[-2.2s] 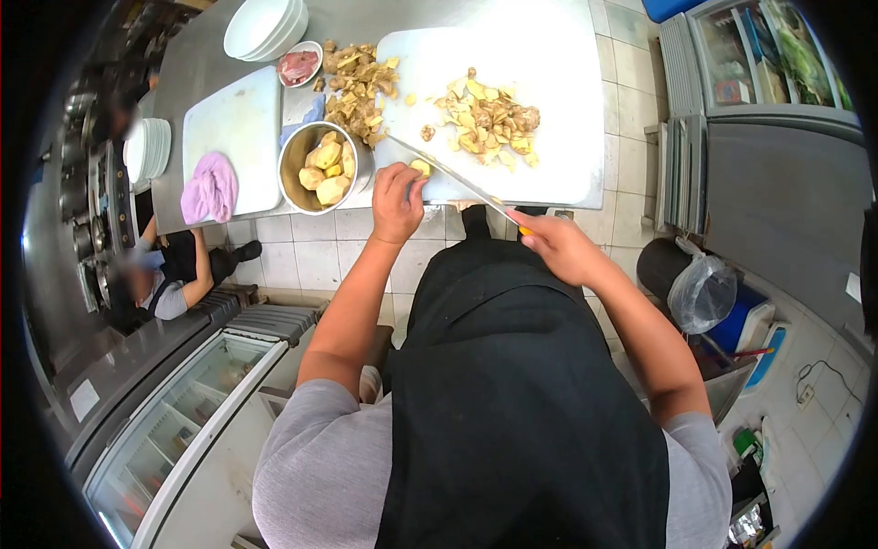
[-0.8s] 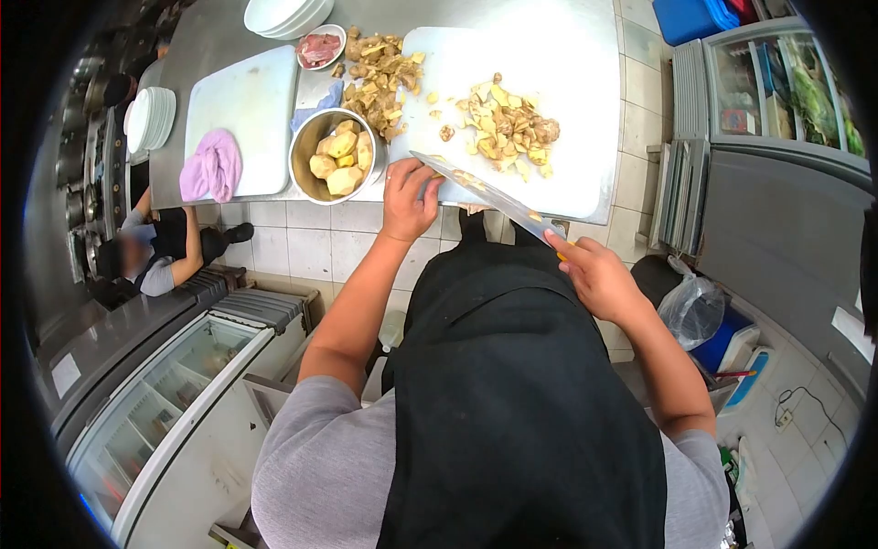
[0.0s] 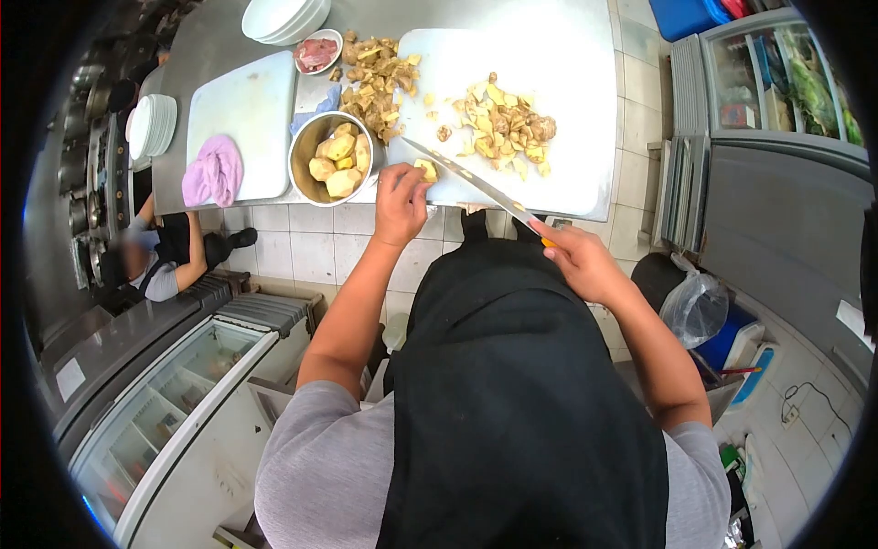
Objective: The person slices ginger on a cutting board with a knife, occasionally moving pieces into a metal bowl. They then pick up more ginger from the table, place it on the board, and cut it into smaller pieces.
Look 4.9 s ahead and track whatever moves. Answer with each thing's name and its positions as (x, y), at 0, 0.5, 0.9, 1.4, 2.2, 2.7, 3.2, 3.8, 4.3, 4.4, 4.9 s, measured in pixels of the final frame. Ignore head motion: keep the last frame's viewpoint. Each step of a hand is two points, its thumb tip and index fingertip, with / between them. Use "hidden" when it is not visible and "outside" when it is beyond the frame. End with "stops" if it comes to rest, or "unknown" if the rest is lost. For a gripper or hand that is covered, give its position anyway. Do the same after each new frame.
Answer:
long knife with yellow handle: (486, 189) (490, 203) (491, 197) (486, 200) (488, 203) (497, 195) (497, 205) (473, 182) (493, 194) (498, 197) (488, 191)
left hand: (422, 185)/(422, 171) (427, 182)/(422, 169) (433, 181)/(420, 168) (433, 180)/(422, 168) (427, 183)/(417, 172) (432, 169)/(416, 156) (426, 175)/(412, 163) (427, 168)/(416, 159) (433, 176)/(423, 162) stops
right hand: (547, 253)/(530, 219) (556, 269)/(539, 234) (556, 266)/(538, 229) (549, 265)/(532, 233) (555, 265)/(535, 233) (544, 257)/(530, 226) (561, 270)/(545, 238) (521, 242)/(508, 211) (543, 252)/(529, 221) (557, 261)/(542, 230) (548, 258)/(533, 224)

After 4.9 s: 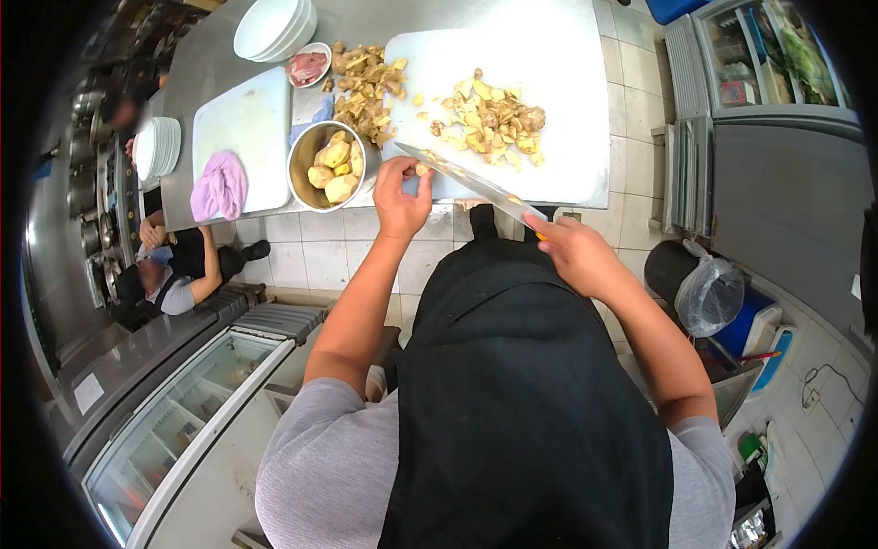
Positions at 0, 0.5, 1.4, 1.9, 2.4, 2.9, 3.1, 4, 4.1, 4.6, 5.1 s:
long knife with yellow handle: (480, 185) (489, 190) (492, 194) (482, 189) (483, 193) (471, 188) (462, 181) (488, 182) (488, 183) (489, 192) (540, 183)
small peeled ginger piece: (421, 167) (426, 165) (423, 168) (422, 167) (421, 170) (422, 170) (423, 168) (305, 190) hidden hidden hidden
left hand: (427, 173)/(416, 162) (431, 172)/(418, 160) (433, 173)/(416, 161) (431, 174)/(415, 162) (428, 179)/(412, 167) (429, 178)/(412, 166) (429, 178)/(412, 165) (314, 190)/(297, 170) (314, 194)/(304, 173) (326, 158)/(316, 145) (514, 194)/(506, 135)
right hand: (545, 247)/(528, 215) (555, 254)/(536, 220) (562, 259)/(542, 224) (549, 254)/(530, 220) (553, 256)/(532, 221) (540, 248)/(520, 216) (530, 243)/(512, 212) (542, 229)/(527, 209) (540, 231)/(524, 212) (537, 238)/(525, 210) (578, 224)/(599, 156)

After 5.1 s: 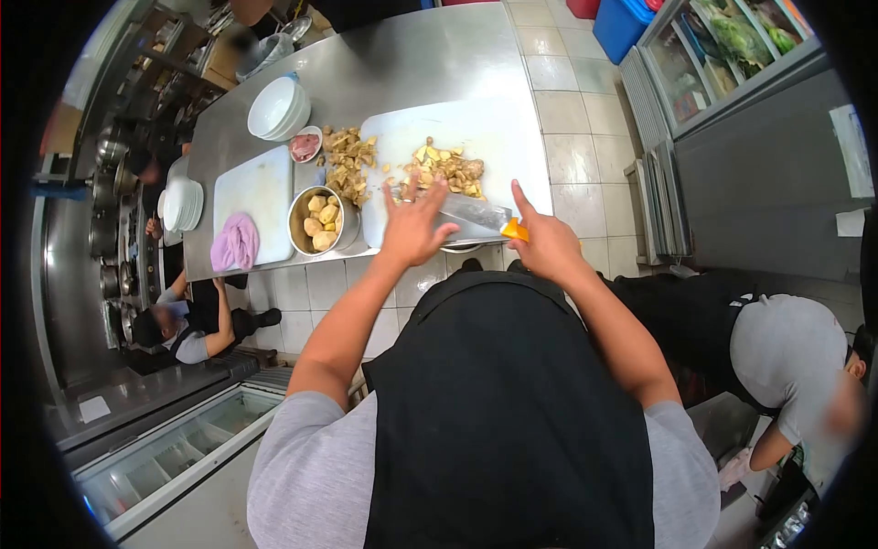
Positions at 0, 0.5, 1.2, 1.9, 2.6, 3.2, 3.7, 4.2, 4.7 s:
long knife with yellow handle: (473, 214) (496, 259) (460, 188) (449, 228) (453, 237) (438, 208) (452, 228) (447, 212) (457, 227)
knobby ginger chunk: (472, 169) (475, 160) (389, 201) (402, 210) (397, 210) (404, 207) (401, 210) (409, 203) (410, 204)
left hand: (459, 230)/(447, 184) (482, 179)/(476, 164) (399, 209)/(387, 194) (406, 218)/(398, 206) (404, 211)/(398, 201) (407, 215)/(397, 204) (407, 215)/(399, 204) (407, 215)/(403, 202) (412, 212)/(406, 201)
right hand: (513, 244)/(517, 183) (553, 279)/(541, 273) (493, 217)/(490, 208) (496, 280)/(489, 250) (512, 290)/(495, 258) (486, 267)/(473, 234) (519, 283)/(498, 251) (507, 266)/(489, 234) (522, 279)/(502, 247)

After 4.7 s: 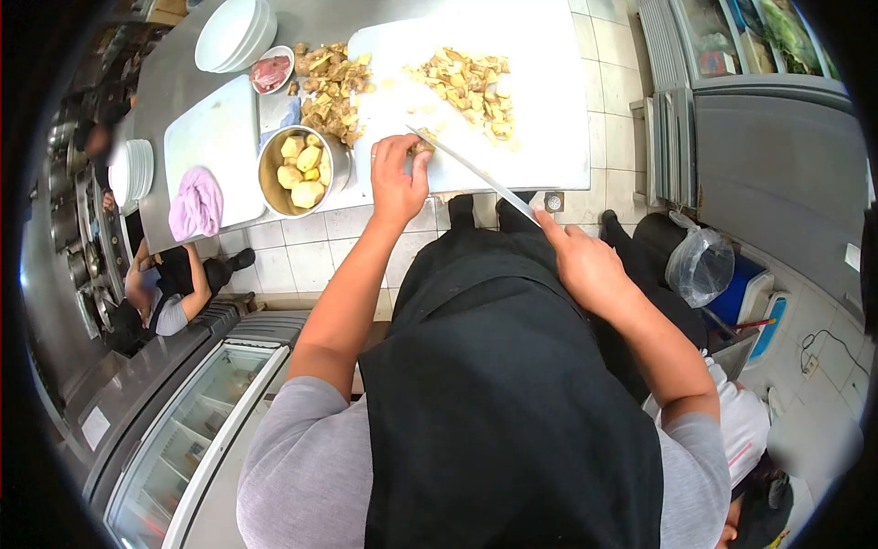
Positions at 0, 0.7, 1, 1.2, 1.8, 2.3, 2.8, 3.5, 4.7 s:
long knife with yellow handle: (487, 178) (492, 174) (492, 188) (491, 187) (479, 162) (491, 174) (446, 145) (487, 172) (443, 158)
left hand: (424, 155)/(417, 141) (434, 168)/(430, 157) (435, 164)/(427, 154) (435, 166)/(429, 156) (433, 164)/(427, 152) (434, 163)/(426, 149) (434, 163)/(427, 150) (431, 169)/(422, 153) (420, 173)/(412, 157)
right hand: (566, 251)/(542, 208) (563, 246)/(545, 206) (574, 258)/(551, 216) (569, 253)/(548, 214) (565, 234)/(536, 191) (580, 239)/(552, 199) (525, 194)/(504, 167) (579, 234)/(547, 195) (515, 205)/(500, 177)

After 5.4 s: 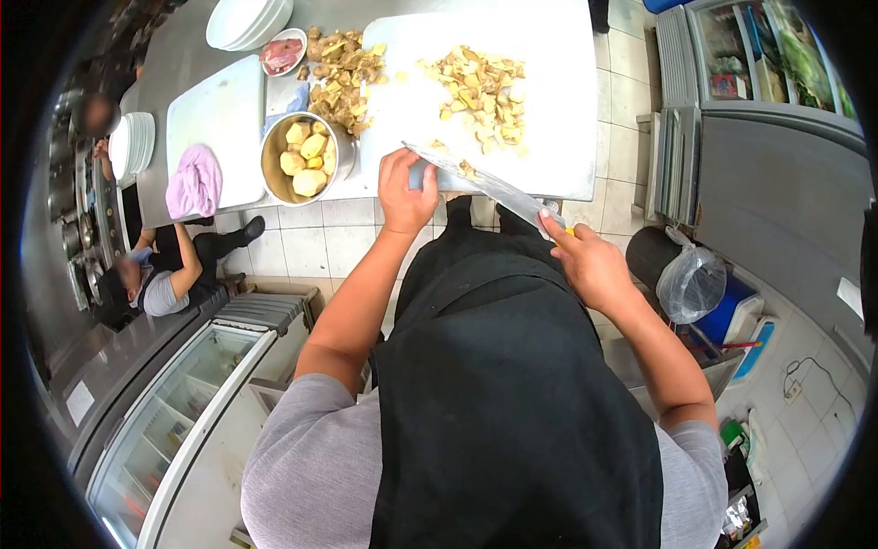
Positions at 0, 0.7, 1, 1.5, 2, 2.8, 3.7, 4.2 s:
long knife with yellow handle: (492, 188) (492, 187) (450, 155) (483, 175) (495, 187) (482, 174) (484, 183) (476, 171)
right hand: (556, 253)/(541, 214) (554, 253)/(539, 218) (517, 215)/(501, 179) (545, 241)/(532, 205) (554, 255)/(542, 218) (554, 238)/(538, 203) (550, 252)/(536, 211) (508, 216)/(493, 195)

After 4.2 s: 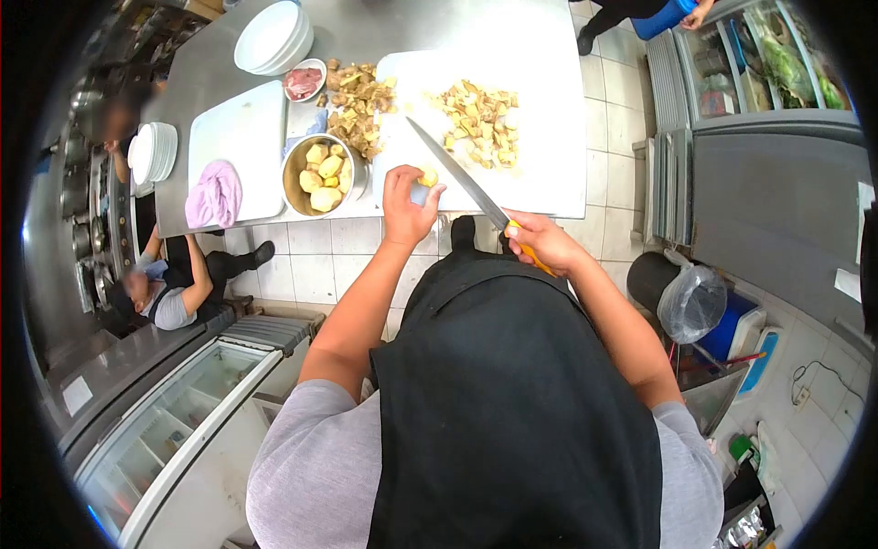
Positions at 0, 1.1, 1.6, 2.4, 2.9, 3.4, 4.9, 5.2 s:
long knife with yellow handle: (476, 191) (468, 193) (478, 208) (463, 186) (486, 203) (472, 185) (479, 202) (481, 205)
left hand: (436, 186)/(423, 171) (420, 189)/(410, 172) (426, 180)/(417, 167) (420, 176)/(418, 167) (415, 174)/(419, 164) (428, 176)/(421, 164) (422, 178)/(411, 167) (420, 177)/(410, 167)
right hand: (506, 231)/(492, 213) (510, 247)/(501, 220) (530, 272)/(518, 240) (508, 243)/(496, 218) (540, 263)/(527, 233) (522, 239)/(509, 215) (533, 259)/(518, 229) (541, 263)/(524, 230)

